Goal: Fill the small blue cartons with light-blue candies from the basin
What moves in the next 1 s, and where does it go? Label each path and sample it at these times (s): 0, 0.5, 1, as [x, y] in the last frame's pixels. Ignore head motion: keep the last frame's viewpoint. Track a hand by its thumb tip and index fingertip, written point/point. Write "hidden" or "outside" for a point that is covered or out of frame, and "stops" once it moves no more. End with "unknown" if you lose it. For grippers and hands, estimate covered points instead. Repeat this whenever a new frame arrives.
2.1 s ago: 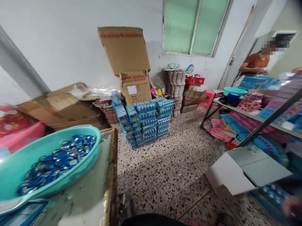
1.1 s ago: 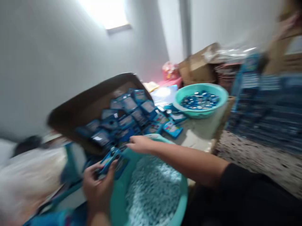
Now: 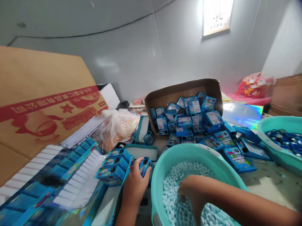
left hand: [148, 166]/[143, 160] [121, 221]/[120, 215] outside
right hand: outside/[183, 204] [203, 221]/[190, 212] [190, 194]/[187, 192]

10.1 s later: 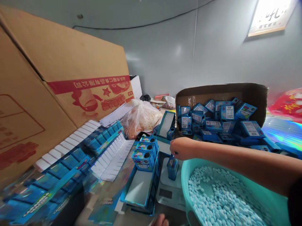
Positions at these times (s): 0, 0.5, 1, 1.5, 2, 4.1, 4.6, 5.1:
small blue candy carton: [173, 168] [173, 168] [173, 168] [173, 168] [171, 158] [171, 165] [171, 160] [159, 168]

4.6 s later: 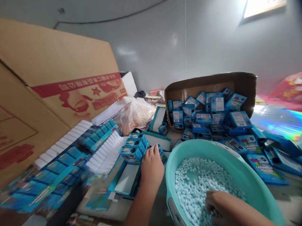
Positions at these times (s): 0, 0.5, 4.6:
small blue candy carton: [159, 154] [143, 162] hidden
left hand: [158, 158]/[156, 146] [135, 171]/[147, 154] unknown
right hand: [222, 220]/[211, 219] [221, 219]/[211, 218] outside

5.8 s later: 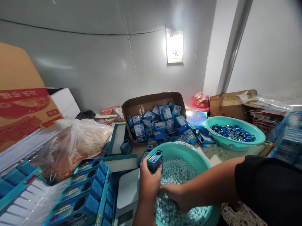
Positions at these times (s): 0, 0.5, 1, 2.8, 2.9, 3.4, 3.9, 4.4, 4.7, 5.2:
small blue candy carton: [155, 161] [152, 159] [163, 166] [153, 157] [152, 157] [153, 158] [164, 163] [162, 163] [162, 163] [156, 162]
handful of light-blue candies: hidden [169, 182] [171, 147] hidden hidden hidden hidden hidden hidden hidden
left hand: [160, 163]/[152, 157] [157, 160]/[148, 156] [165, 170]/[160, 161] [157, 159]/[151, 155] [156, 160]/[150, 156] [156, 162]/[151, 155] [164, 173]/[166, 159] [164, 171]/[165, 158] [163, 171]/[165, 158] [161, 166]/[159, 156]

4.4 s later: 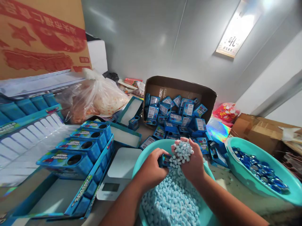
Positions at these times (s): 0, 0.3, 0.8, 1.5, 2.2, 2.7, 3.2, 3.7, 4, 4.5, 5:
small blue candy carton: [165, 161] [166, 161] [160, 156] [159, 152] [161, 150] [160, 152] [170, 166] [172, 170] [172, 170] [172, 169] [175, 164]
handful of light-blue candies: hidden hidden hidden hidden hidden [170, 176] [180, 170] [189, 163] [189, 162] [186, 164] [185, 161]
left hand: [164, 170]/[171, 158] [163, 170]/[171, 158] [163, 164]/[165, 152] [160, 159]/[159, 146] [160, 155]/[160, 146] [161, 156]/[160, 147] [168, 177]/[171, 163] [172, 183]/[176, 168] [173, 182]/[177, 168] [173, 180]/[178, 165] [176, 172]/[181, 155]
right hand: [188, 139]/[183, 140] [186, 142]/[182, 147] [168, 162]/[164, 163] unknown

